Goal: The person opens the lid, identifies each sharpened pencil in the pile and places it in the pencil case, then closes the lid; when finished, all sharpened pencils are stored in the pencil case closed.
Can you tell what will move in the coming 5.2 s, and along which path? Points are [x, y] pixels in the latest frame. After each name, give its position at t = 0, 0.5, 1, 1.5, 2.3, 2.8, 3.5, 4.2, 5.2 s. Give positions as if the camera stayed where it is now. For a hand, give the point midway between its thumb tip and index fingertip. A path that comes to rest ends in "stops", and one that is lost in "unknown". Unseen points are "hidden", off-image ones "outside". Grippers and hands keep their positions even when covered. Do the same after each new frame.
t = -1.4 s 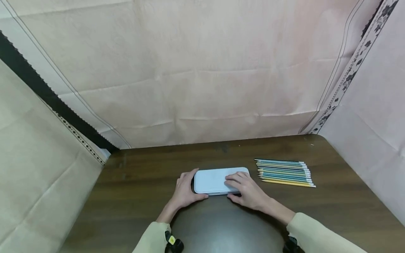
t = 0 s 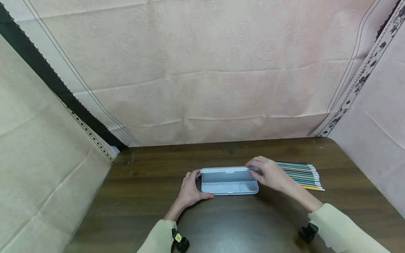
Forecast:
light blue pencil case lid: [228, 170] [227, 160] stops
yellow pencil: [308, 188] [308, 188] [308, 188] [308, 188] [308, 188] [298, 186] [297, 186] [295, 186] [274, 180]
right hand: [245, 170] [252, 154] [252, 151] [252, 151] [306, 186] [312, 189] [310, 189] [308, 189] [285, 181]

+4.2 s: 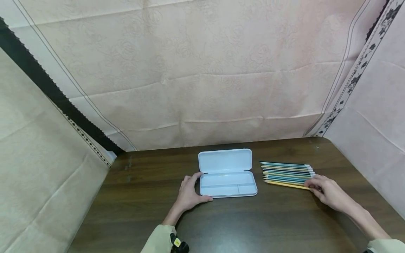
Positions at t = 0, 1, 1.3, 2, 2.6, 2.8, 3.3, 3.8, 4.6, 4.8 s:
yellow pencil: [292, 186] [272, 180] [260, 179] [245, 178] [236, 179] [234, 180] [229, 182] stops
right hand: [306, 189] [282, 182] [273, 181] [257, 180] [248, 180] [245, 181] [241, 182] [240, 182] [292, 182] [302, 185]

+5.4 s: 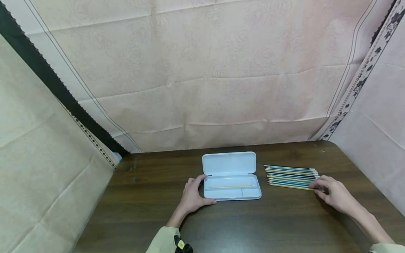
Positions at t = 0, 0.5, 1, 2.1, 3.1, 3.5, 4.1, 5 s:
pale yellow pencil: [296, 188] [297, 188] [296, 188] [285, 185] [270, 183] [263, 183] [255, 183] [244, 183]
right hand: [311, 190] [309, 190] [309, 191] [298, 188] [283, 185] [276, 184] [267, 184] [256, 183]

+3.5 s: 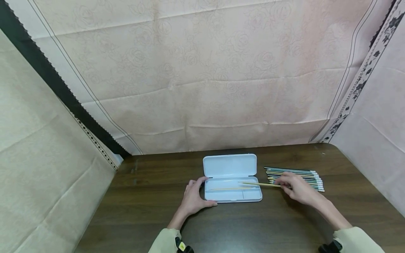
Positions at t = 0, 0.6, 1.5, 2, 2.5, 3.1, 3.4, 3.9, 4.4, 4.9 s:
pale yellow pencil: [264, 184] [255, 185] [245, 184] [239, 185] [235, 186] [231, 187] [231, 187] [231, 181] stops
right hand: [277, 186] [268, 186] [257, 185] [250, 186] [246, 186] [244, 187] [242, 187] [258, 182] [288, 187] [304, 190]

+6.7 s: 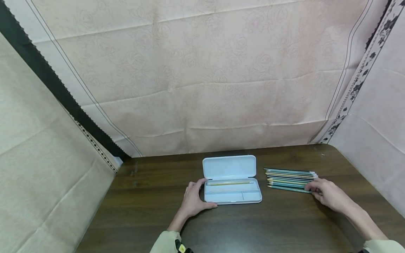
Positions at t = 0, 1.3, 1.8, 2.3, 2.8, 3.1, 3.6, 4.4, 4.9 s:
teal pencil: [294, 190] [290, 188] [284, 186] [277, 185] [269, 185] [264, 185] [256, 184] [245, 185] [239, 185]
right hand: [308, 192] [303, 191] [297, 189] [288, 188] [280, 186] [275, 186] [268, 186] [258, 186] [251, 186]

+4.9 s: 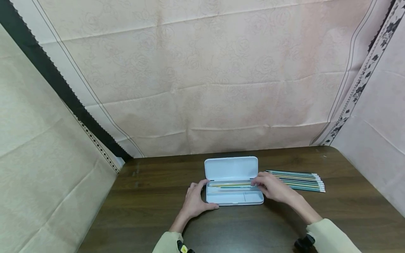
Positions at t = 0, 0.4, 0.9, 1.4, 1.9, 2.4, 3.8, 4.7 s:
teal pencil: [241, 186] [237, 187] [233, 189] stops
right hand: [253, 188] [248, 188] [245, 189] [244, 189] [257, 184] [289, 188] [307, 190] [306, 191]

